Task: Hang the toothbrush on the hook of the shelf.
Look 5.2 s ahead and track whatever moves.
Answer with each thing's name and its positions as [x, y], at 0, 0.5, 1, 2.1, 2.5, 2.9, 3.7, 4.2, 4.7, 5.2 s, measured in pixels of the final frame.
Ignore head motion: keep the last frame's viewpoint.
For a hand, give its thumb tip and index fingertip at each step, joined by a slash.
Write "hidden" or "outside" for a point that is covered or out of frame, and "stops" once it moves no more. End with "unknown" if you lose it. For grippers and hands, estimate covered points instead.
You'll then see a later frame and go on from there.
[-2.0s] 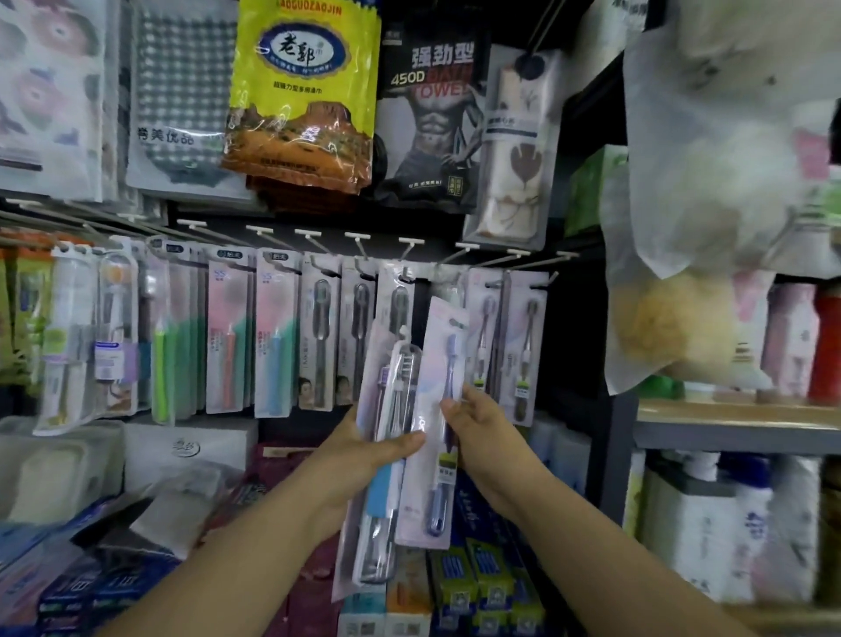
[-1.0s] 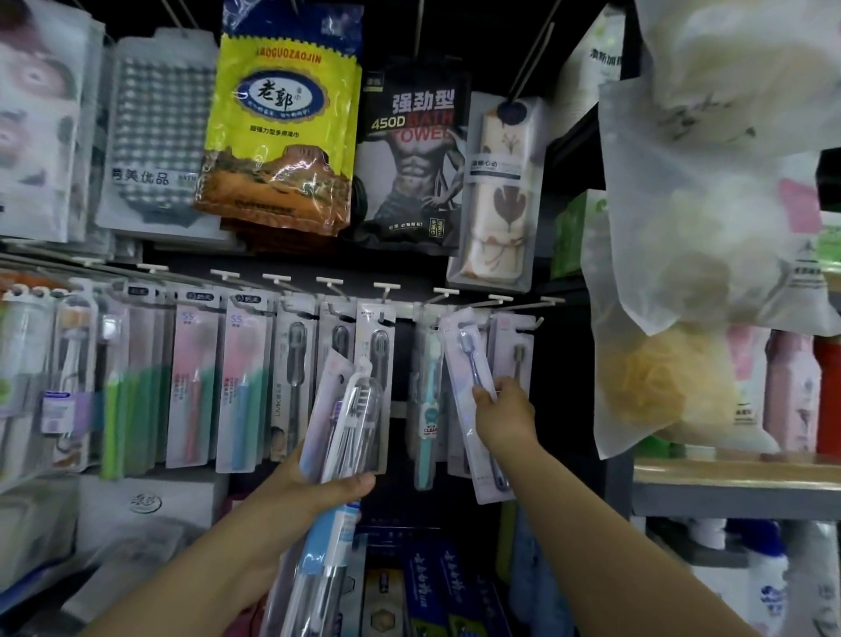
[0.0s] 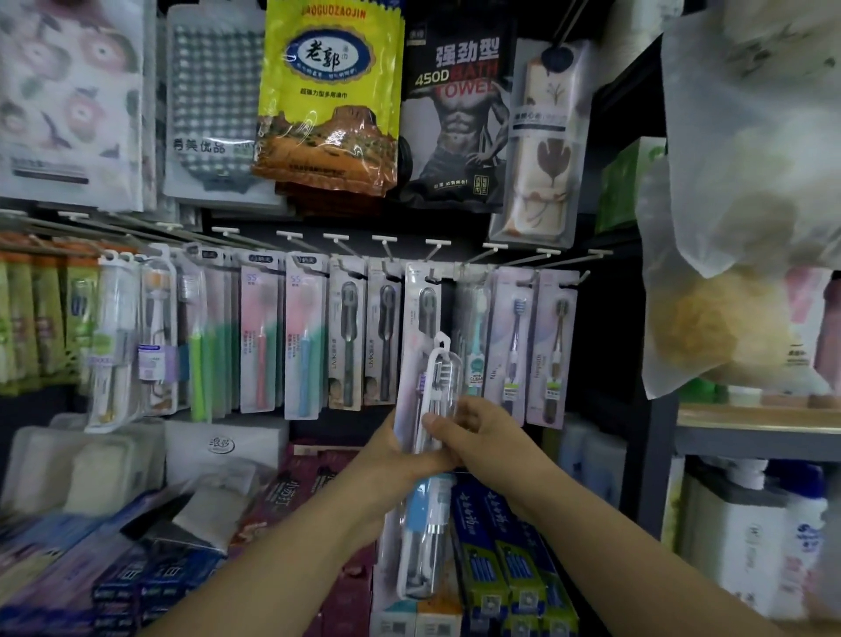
purple toothbrush in pale pink card pack: [401, 460] [399, 472] [435, 479] [537, 367] [531, 367] [526, 359] [512, 348] [512, 348] [512, 348] hidden
toothbrush in clear case with blue label: [430, 470] [464, 469] [455, 417] [390, 459] [384, 454] [370, 456] [385, 453] [363, 465] [181, 464] [107, 355]
left hand: [464, 458]/[454, 408] [418, 413]/[432, 412] [436, 420]/[457, 410] [412, 420]/[400, 378] [401, 420]/[399, 401] [390, 425]/[393, 407] [397, 432]/[397, 407] [379, 445]/[380, 412] [128, 472]/[136, 456] outside
right hand: [425, 412]/[435, 416] [446, 411]/[469, 413] [454, 400]/[461, 382] [543, 324]/[541, 323] [534, 329]/[533, 328] [533, 320]/[531, 322] [489, 396]/[491, 390] [379, 456]/[375, 459] [194, 477]/[199, 470] [121, 357]/[152, 355]

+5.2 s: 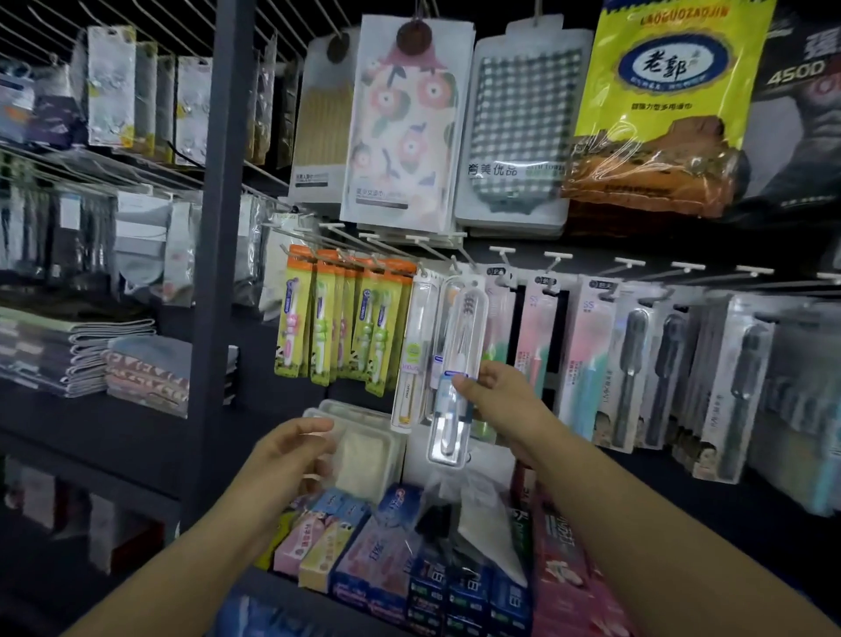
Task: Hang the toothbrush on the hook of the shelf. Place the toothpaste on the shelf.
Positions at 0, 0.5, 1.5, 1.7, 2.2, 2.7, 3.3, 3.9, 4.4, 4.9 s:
toothbrush in clear case with blue label: [457, 372] [446, 350] [445, 348] [445, 348] hidden hidden hidden hidden hidden hidden
left hand: [333, 442]/[338, 432] [320, 436]/[327, 427] [291, 534]/[300, 522] outside outside outside outside outside outside outside
right hand: [452, 373]/[459, 370] [440, 352]/[456, 342] [419, 505]/[418, 488] [375, 634]/[368, 609] outside outside outside outside outside outside

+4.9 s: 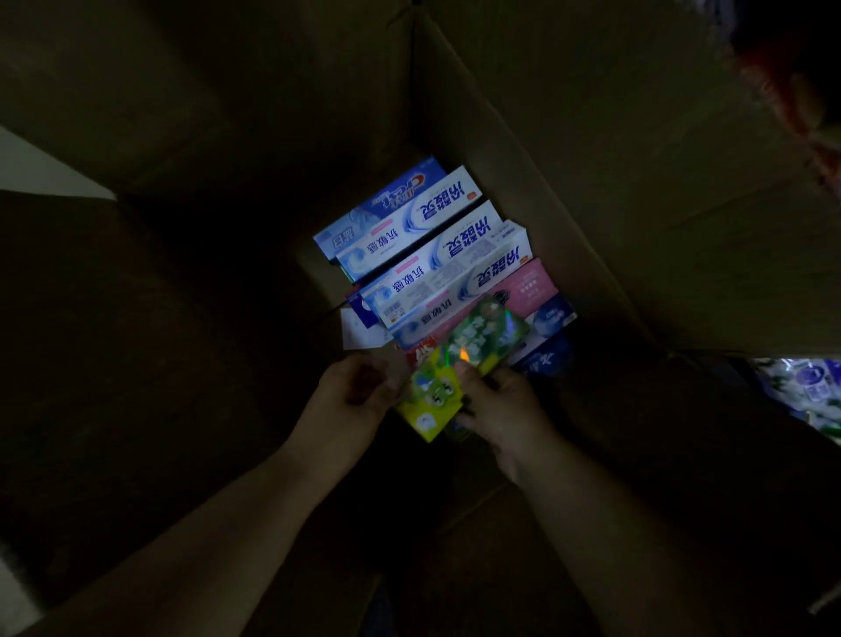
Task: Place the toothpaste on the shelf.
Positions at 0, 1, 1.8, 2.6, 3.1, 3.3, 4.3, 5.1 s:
green and yellow toothpaste box: [461, 366] [344, 367] [342, 378] [349, 384] [326, 378] [308, 442] hidden hidden
left hand: [398, 377]/[403, 370] [332, 369]/[333, 361] [321, 391]/[335, 371] [328, 398]/[336, 374] [313, 405]/[328, 383] [296, 464]/[307, 432] unknown
right hand: [455, 362]/[451, 363] [470, 409]/[462, 399] [465, 349]/[482, 360] [466, 360]/[532, 338] [406, 377]/[396, 378] [333, 502]/[333, 470] unknown

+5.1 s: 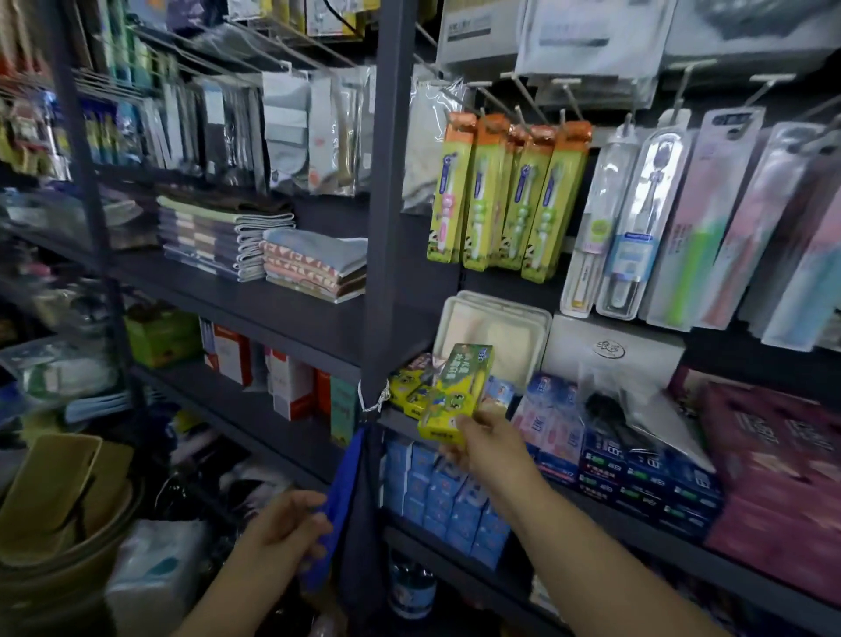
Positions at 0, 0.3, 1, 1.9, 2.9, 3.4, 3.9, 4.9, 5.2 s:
green and yellow toothpaste box: [456, 391] [434, 380] [432, 389] [435, 381] stops
left hand: [323, 519]/[327, 512] [284, 514]/[289, 507] [268, 539]/[275, 529] outside outside outside outside outside outside
right hand: [460, 418]/[453, 420] [442, 375]/[445, 380] [426, 404]/[438, 383] [399, 626]/[403, 605] outside outside outside outside outside

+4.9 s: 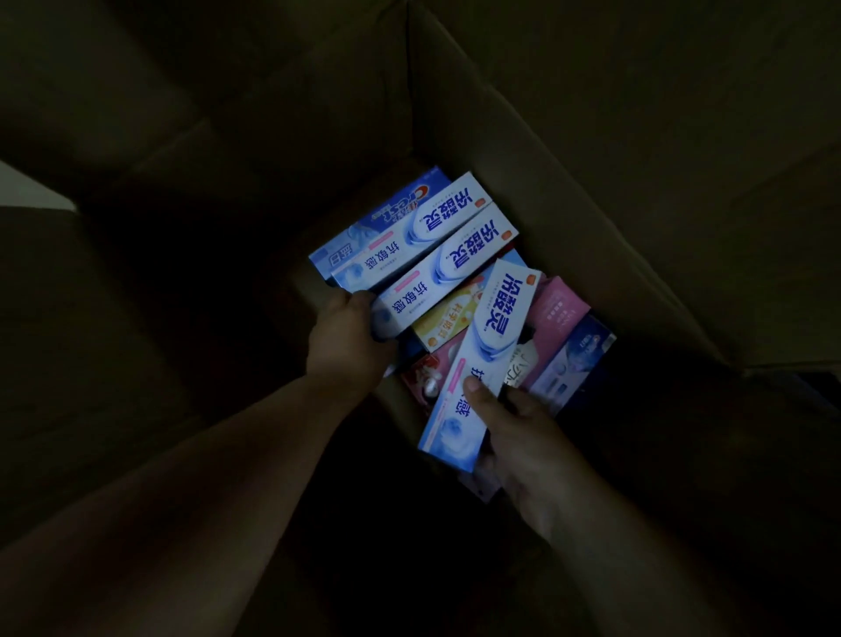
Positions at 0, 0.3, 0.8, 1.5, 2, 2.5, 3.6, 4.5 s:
white and blue toothpaste box: [443, 272] [425, 301] [417, 347] hidden hidden hidden hidden hidden
left hand: [392, 343]/[372, 301] [414, 384]/[380, 335] [438, 478]/[422, 408] unknown
right hand: [462, 379]/[454, 382] [462, 378]/[454, 379] [449, 410]/[442, 380] unknown

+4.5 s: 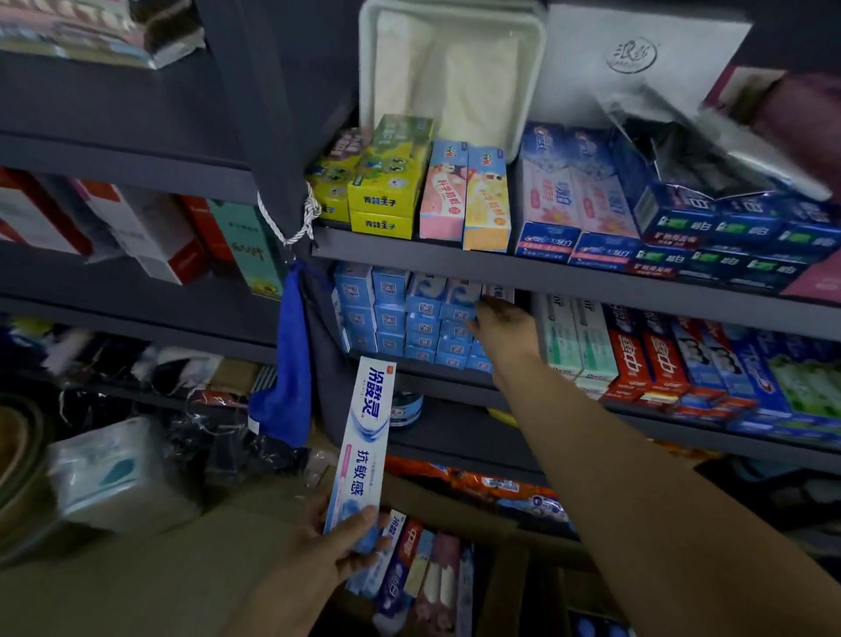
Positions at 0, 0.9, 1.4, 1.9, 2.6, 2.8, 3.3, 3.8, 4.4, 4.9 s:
white and blue toothpaste box: [495, 297] [521, 349] [521, 349] [521, 349] hidden hidden hidden hidden hidden hidden
white and blue toothpaste box: [361, 453] [512, 415] [503, 316] [494, 302] hidden hidden hidden hidden hidden hidden
white and blue toothpaste box: [382, 554] [382, 554] [382, 554] [382, 554] [382, 554] [382, 554] [386, 548] [387, 572] [379, 597] [376, 596]
left hand: [377, 516]/[375, 494] [553, 501]/[517, 470] [457, 472]/[448, 463] [410, 516]/[413, 506] [371, 601]/[370, 596] [365, 596]/[361, 590] [386, 580]/[371, 568] [389, 590]/[377, 593] [382, 609]/[384, 606] [381, 606]/[378, 602]
right hand: [469, 309]/[467, 303] [528, 473]/[523, 476] [515, 301]/[515, 312] [521, 297]/[519, 296] [428, 603]/[430, 598] [408, 600]/[412, 592] [398, 579]/[397, 569] [394, 579]/[390, 582] [414, 604]/[431, 585] [431, 620]/[462, 602]

